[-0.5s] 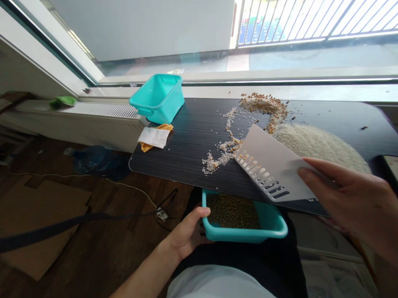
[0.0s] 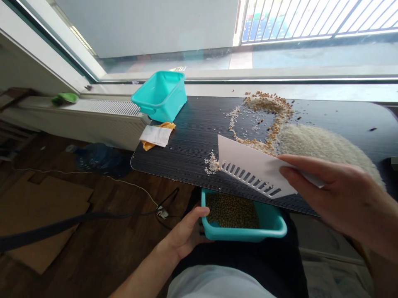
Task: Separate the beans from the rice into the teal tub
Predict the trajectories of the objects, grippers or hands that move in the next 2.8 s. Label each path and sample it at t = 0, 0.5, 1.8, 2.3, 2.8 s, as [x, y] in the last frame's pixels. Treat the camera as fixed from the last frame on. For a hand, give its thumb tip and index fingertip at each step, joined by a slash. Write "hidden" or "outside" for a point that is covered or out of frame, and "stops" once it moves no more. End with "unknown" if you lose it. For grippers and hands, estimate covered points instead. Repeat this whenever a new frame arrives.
white slotted plastic scraper: [258, 168] [254, 165] [238, 172] [222, 173] [267, 164]
teal tub with beans: [242, 216] [240, 215] [229, 211] [230, 215] [235, 218]
left hand: [209, 207]/[214, 203] [207, 206]/[214, 204] [198, 206]/[205, 205] [198, 209]/[205, 208] [200, 210]/[209, 211]
right hand: [282, 169]/[266, 160] [282, 167]/[268, 159] [266, 173]/[251, 166] [241, 173]/[231, 167] [293, 166]/[283, 159]

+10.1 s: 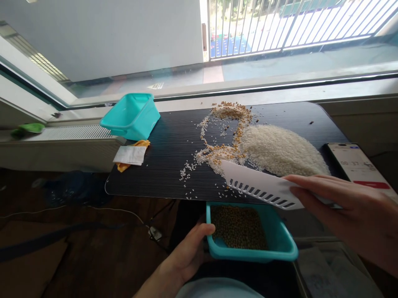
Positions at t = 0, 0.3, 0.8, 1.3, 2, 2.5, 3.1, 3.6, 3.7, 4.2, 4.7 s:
white slotted plastic scraper: [264, 185] [261, 185] [260, 188] [273, 176] [285, 177] [267, 175] [253, 191] [199, 186] [197, 184] [182, 172] [217, 164]
teal tub with beans: [249, 232] [248, 231] [247, 231] [247, 230] [247, 230] [248, 230] [241, 228] [238, 230] [236, 230] [229, 227] [240, 226]
left hand: [214, 225]/[223, 223] [212, 226]/[222, 222] [212, 226]/[220, 220] [211, 224]/[218, 221] [212, 223]/[219, 220] [212, 223]/[219, 220] [205, 223]/[212, 219] [202, 226]/[209, 214] [200, 225]/[208, 214] [196, 224]/[207, 215] [206, 221]/[213, 215]
right hand: [297, 195]/[278, 182] [296, 194]/[278, 184] [291, 195]/[275, 184] [299, 177]/[294, 172] [313, 180]/[309, 171] [288, 174]/[285, 175] [279, 192]/[268, 186] [216, 185]/[207, 183] [216, 180]/[209, 178] [197, 169]/[192, 169] [238, 162]/[229, 158]

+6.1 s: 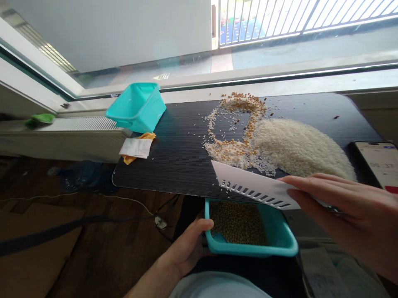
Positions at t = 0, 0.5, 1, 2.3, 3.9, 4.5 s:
white slotted plastic scraper: [256, 186] [247, 181] hidden [297, 174] [282, 203] [298, 166]
teal tub with beans: [248, 228] [248, 228] [260, 232] [254, 233] [231, 221] [233, 225]
left hand: [213, 221]/[221, 215] [212, 220]/[218, 213] [223, 221]/[228, 217] [217, 226]/[227, 218] [204, 223]/[201, 216] [206, 224]/[210, 215]
right hand: [300, 194]/[277, 185] [276, 186]/[263, 179] unknown

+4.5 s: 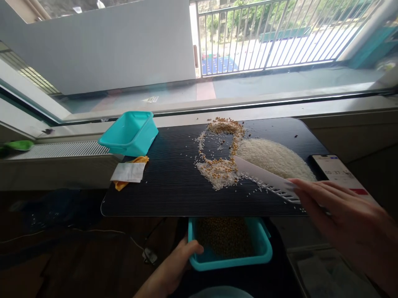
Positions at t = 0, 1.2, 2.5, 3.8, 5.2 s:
white slotted plastic scraper: [271, 180] [272, 224] [255, 183] [249, 186] [229, 201]
right hand: [300, 195]/[284, 184] [312, 234]/[294, 215] [282, 187]/[271, 179] [273, 186]/[262, 177] [254, 200]/[240, 194]

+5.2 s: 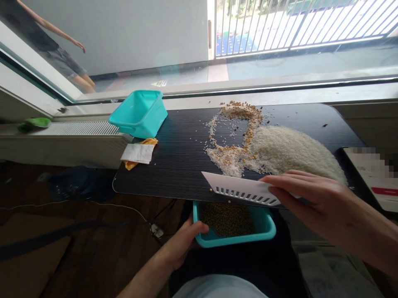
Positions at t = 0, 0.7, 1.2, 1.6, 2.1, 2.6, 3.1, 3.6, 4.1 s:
white slotted plastic scraper: [243, 189] [224, 209] [286, 160] [280, 156] [282, 166] [277, 169] [282, 179] [283, 187] [278, 201]
teal tub with beans: [233, 223] [223, 224] [248, 228] stops
left hand: [207, 226]/[207, 222] [201, 224]/[200, 216] [219, 229]/[219, 224] [220, 229]/[220, 224] [220, 229]/[218, 224] [219, 229]/[219, 223] stops
right hand: [273, 190]/[257, 182] [268, 216]/[248, 211] [325, 167]/[305, 160] [309, 156]/[293, 147] [318, 171]/[298, 160] [313, 171]/[295, 165] [316, 185]/[300, 174] [320, 193]/[303, 185] [321, 207]/[302, 197]

